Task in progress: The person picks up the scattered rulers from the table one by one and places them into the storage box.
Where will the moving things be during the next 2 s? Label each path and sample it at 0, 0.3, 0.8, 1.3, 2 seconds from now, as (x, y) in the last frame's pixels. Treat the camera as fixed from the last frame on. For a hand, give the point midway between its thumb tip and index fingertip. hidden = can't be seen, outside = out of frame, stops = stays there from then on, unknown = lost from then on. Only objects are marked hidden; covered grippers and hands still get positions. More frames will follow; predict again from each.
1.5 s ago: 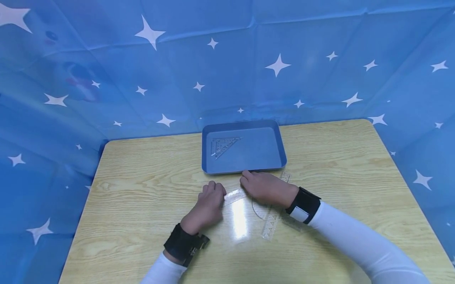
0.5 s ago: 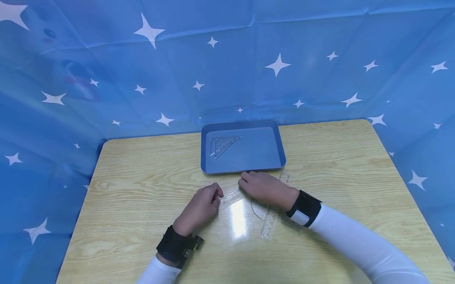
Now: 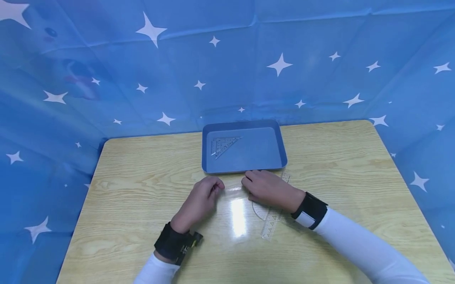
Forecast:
clear straight ruler: (235, 192) (236, 184) (237, 172) (241, 161) (245, 153)
left hand: (219, 189) (221, 181) (223, 170) (227, 165) (232, 153)
right hand: (246, 188) (248, 181) (247, 168) (253, 158) (255, 150)

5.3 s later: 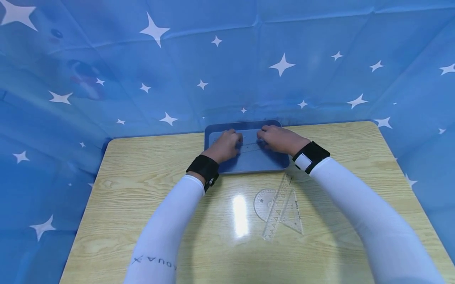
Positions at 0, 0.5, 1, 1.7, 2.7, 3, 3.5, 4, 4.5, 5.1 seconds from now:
clear semicircular protractor: (264, 204) (264, 204) (264, 204) (264, 204) (264, 204) (263, 205) (260, 204) (253, 201) stops
left hand: (241, 146) (240, 142) (238, 142) (238, 153) (245, 173) (247, 185) (246, 195) (248, 199) (245, 201) (242, 202)
right hand: (261, 144) (264, 144) (260, 148) (262, 164) (266, 198) (266, 197) (260, 194) (253, 197) stops

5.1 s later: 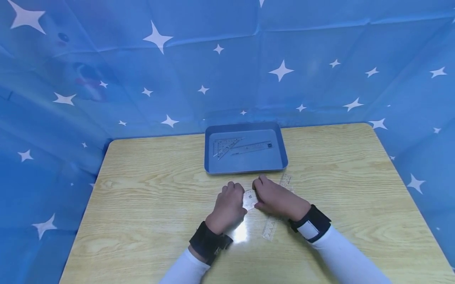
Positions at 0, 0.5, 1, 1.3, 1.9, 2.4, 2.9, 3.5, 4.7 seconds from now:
left hand: (243, 203) (242, 202) (242, 202) (243, 202) (244, 200) (243, 200) (244, 196) (247, 195) (244, 190)

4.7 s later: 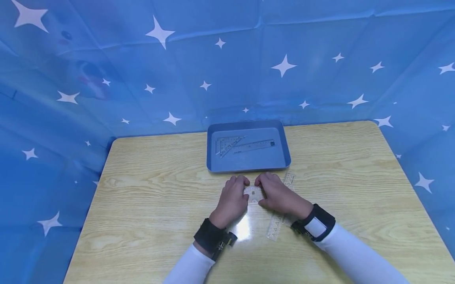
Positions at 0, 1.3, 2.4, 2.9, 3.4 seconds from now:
clear semicircular protractor: (253, 194) (245, 177) (236, 155) (234, 154) (231, 156)
left hand: (247, 189) (237, 173) (230, 154) (228, 152) (226, 152)
right hand: (257, 193) (253, 173) (239, 153) (237, 153) (235, 156)

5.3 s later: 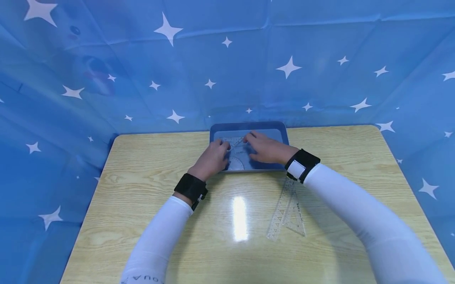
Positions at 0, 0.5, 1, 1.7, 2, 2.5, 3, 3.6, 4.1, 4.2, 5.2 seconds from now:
clear stencil ruler with shape cutouts: (281, 207) (281, 207) (281, 207) (281, 207) (281, 207) (281, 208) (281, 207) (269, 195) (265, 192) (263, 191) (258, 188)
left hand: (229, 154) (233, 152) (238, 154) (253, 178) (257, 186) (272, 212) (271, 220) (261, 207) (253, 198) (253, 197) (241, 192)
right hand: (245, 150) (258, 145) (271, 146) (280, 171) (283, 178) (290, 181) (292, 181) (286, 182) (279, 185) (279, 185) (274, 185)

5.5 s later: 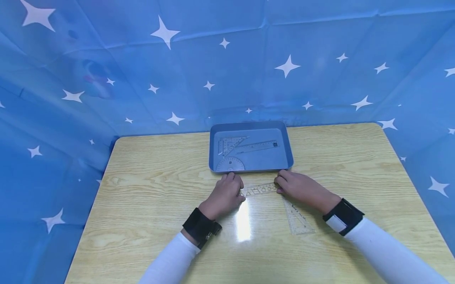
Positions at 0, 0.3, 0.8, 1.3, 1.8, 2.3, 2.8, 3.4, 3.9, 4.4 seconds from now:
clear stencil ruler with shape cutouts: (259, 189) (259, 190) (259, 190) (258, 191) (256, 183) (256, 165) (255, 157) (253, 155) (251, 158) (252, 160)
left hand: (242, 193) (242, 194) (243, 193) (243, 192) (242, 183) (240, 167) (237, 159) (234, 157) (233, 160) (231, 161)
right hand: (275, 186) (275, 186) (275, 186) (273, 187) (273, 181) (272, 166) (271, 156) (270, 154) stops

